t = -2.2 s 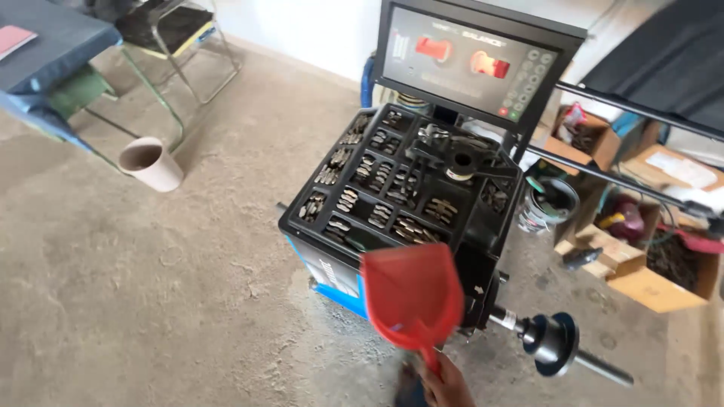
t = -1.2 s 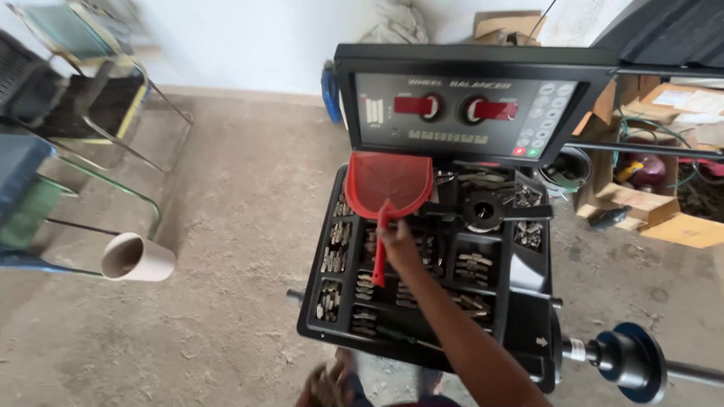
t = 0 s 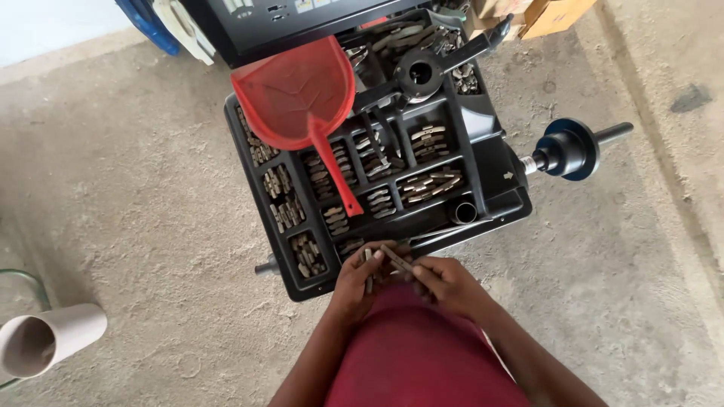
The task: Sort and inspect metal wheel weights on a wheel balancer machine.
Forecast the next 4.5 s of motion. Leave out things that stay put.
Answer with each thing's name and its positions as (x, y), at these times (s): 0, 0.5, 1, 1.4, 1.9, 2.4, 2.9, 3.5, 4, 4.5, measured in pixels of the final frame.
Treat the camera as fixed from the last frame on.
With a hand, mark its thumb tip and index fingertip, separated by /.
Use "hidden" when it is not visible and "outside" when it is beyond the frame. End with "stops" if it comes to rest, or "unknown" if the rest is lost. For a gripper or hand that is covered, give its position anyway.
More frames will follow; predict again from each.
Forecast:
bunch of metal wheel weights: (371, 271) (391, 274) (404, 285) (395, 291) (376, 294) (366, 301) (358, 310) (366, 303) (348, 289) (361, 255)
curved grey wheel weight: (398, 261) (436, 245) (436, 265) (443, 276) (443, 286) (429, 290) (402, 300) (420, 274) (400, 254) (412, 219)
left hand: (379, 251)/(393, 242) (413, 272)/(416, 265) (438, 295)/(434, 289) (431, 300)/(431, 287) (415, 297)/(413, 282) (406, 298)/(404, 284) (388, 309)/(393, 300) (392, 291)/(397, 296) (370, 274)/(377, 278) (387, 246)/(391, 248)
right hand: (415, 271)/(410, 281) (447, 237)/(436, 245) (438, 262)/(428, 250) (446, 271)/(430, 266) (449, 279)/(435, 274) (439, 290)/(424, 280) (427, 298)/(418, 291) (451, 228)/(441, 229) (457, 163)/(446, 128) (460, 151)/(446, 136)

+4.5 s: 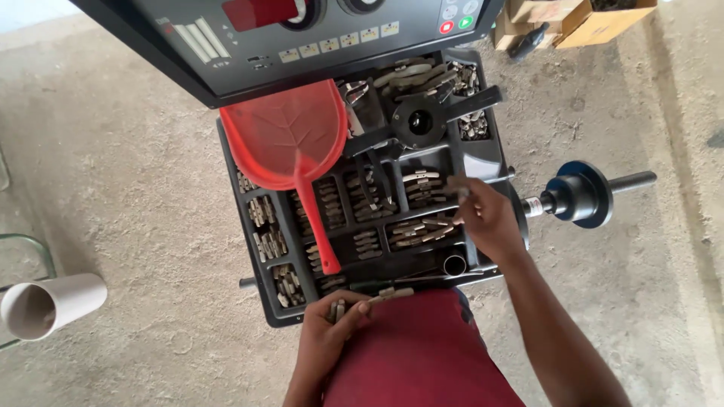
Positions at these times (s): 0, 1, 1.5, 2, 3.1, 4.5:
bunch of metal wheel weights: (337, 311) (347, 309) (342, 309) (348, 305) (366, 289) (368, 293)
curved grey wheel weight: (390, 295) (423, 166) (419, 167) stops
left hand: (366, 305)/(370, 306) (373, 303)/(377, 297) (367, 303)/(373, 301) (367, 296)/(378, 295) (350, 276)/(378, 260) (350, 279)/(375, 259)
right hand: (460, 205)/(448, 185) (440, 171)/(431, 166) (446, 162)/(438, 155) (444, 175)/(429, 163) (387, 283)/(391, 281) (428, 236)/(430, 237)

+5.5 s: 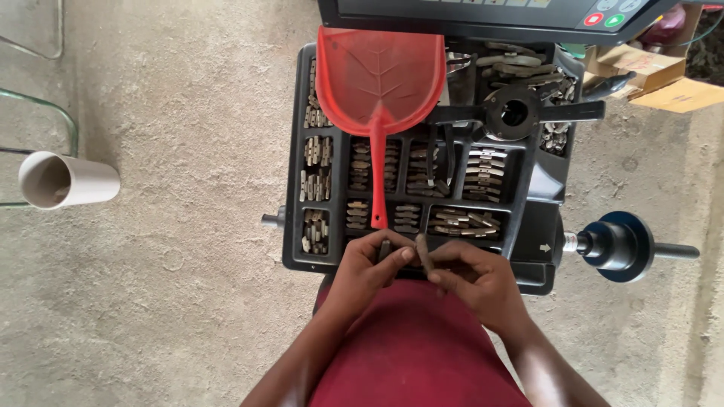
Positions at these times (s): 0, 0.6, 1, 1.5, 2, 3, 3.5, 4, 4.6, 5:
tarnished clip-on wheel weight: (425, 254) (431, 260) (433, 259) (433, 261) (432, 262) (509, 185) (480, 177) stops
grey clip-on wheel weight: hidden hidden hidden hidden hidden hidden hidden (412, 248) (435, 256) (454, 233)
left hand: (409, 252)/(413, 252) (398, 261)/(410, 258) (403, 264)/(409, 256) (411, 259)/(415, 259) (411, 254)/(417, 252) (378, 263)/(386, 244) (379, 250)/(386, 240) (394, 244)/(408, 227) (407, 256)/(420, 247) (394, 257)/(400, 241)
right hand: (433, 277)/(426, 263) (445, 269)/(453, 252) (447, 271)/(454, 251) (437, 271)/(432, 258) (434, 270)/(428, 258) (514, 188)/(513, 181) (477, 184)/(474, 183) (416, 265)/(421, 252) (455, 248)/(442, 245) (460, 237)/(453, 235)

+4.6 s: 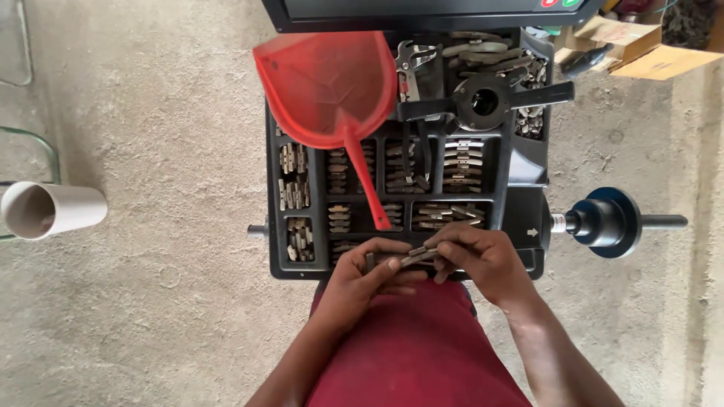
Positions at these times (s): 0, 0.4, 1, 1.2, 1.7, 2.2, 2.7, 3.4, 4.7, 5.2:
bunch of metal wheel weights: (372, 262) (375, 255) (381, 259) (396, 265) (384, 261) (385, 263) (382, 269) (378, 269) (387, 273) (399, 272)
grey clip-on wheel weight: (419, 257) (440, 230) (468, 174) (466, 173) (466, 173) (466, 173) (466, 173) hidden hidden hidden
dull metal wheel weight: hidden hidden hidden hidden (466, 216) (424, 258) (402, 273) (459, 157) stops
left hand: (394, 258)/(407, 248) (384, 259)/(389, 242) (382, 269)/(388, 248) (395, 273)/(399, 249) (397, 261)/(398, 253) (382, 260)/(388, 254) (397, 276)/(399, 266) (378, 260)/(388, 252) (387, 245)/(399, 259) (398, 238)/(417, 255)
right hand: (442, 246)/(429, 244) (448, 234)/(442, 232) (477, 177)/(476, 172) (450, 224)/(447, 223) (464, 225)/(457, 221) (434, 259)/(424, 251) (408, 266)/(407, 266) (448, 185)/(452, 168) (458, 193)/(456, 187) (466, 194)/(468, 187)

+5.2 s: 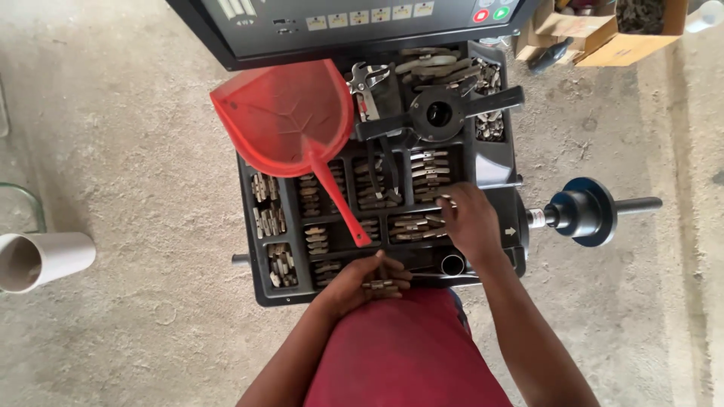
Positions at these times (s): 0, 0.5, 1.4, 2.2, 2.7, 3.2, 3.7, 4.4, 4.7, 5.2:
bunch of metal wheel weights: (381, 284) (371, 283) (369, 281) (368, 278) (368, 279) (361, 281) (364, 280) (361, 284) (390, 298) hidden
long curved silver wheel weight: hidden hidden (432, 199) (434, 199) (497, 199) (480, 207) (433, 203) (432, 202) (477, 199) (645, 305)
left hand: (377, 250)/(397, 265) (366, 254)/(385, 266) (370, 256)/(380, 270) (364, 254)/(377, 265) (365, 254)/(377, 265) (361, 258)/(372, 269) (361, 257)/(372, 269) (360, 261)/(371, 273) (411, 271)/(409, 281) (610, 320)/(621, 285)
right hand: (437, 201)/(439, 193) (431, 204)/(434, 198) (461, 200)/(459, 198) (444, 196)/(455, 192) (504, 199)/(504, 201) (483, 208)/(473, 209) (445, 201)/(453, 212) (447, 201)/(449, 205) (507, 200)/(500, 201) (709, 323)/(673, 300)

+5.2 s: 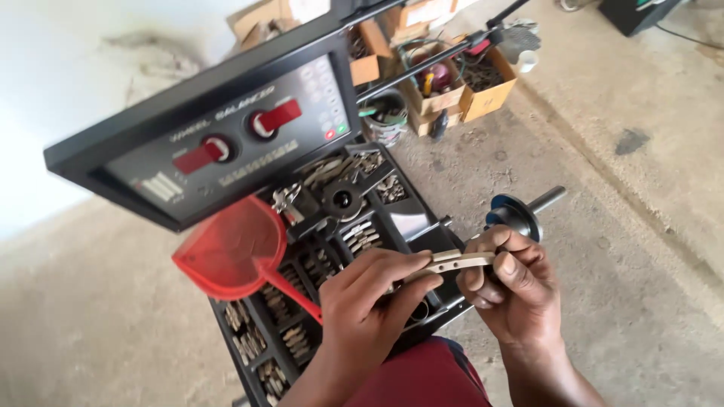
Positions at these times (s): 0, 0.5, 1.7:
long curved silver wheel weight: (455, 262) (483, 295) (301, 375)
left hand: (439, 282)/(426, 256) (467, 309)/(453, 282) (285, 384)/(280, 380)
right hand: (509, 257)/(487, 252) (538, 285)/(507, 281) (368, 244)/(364, 225)

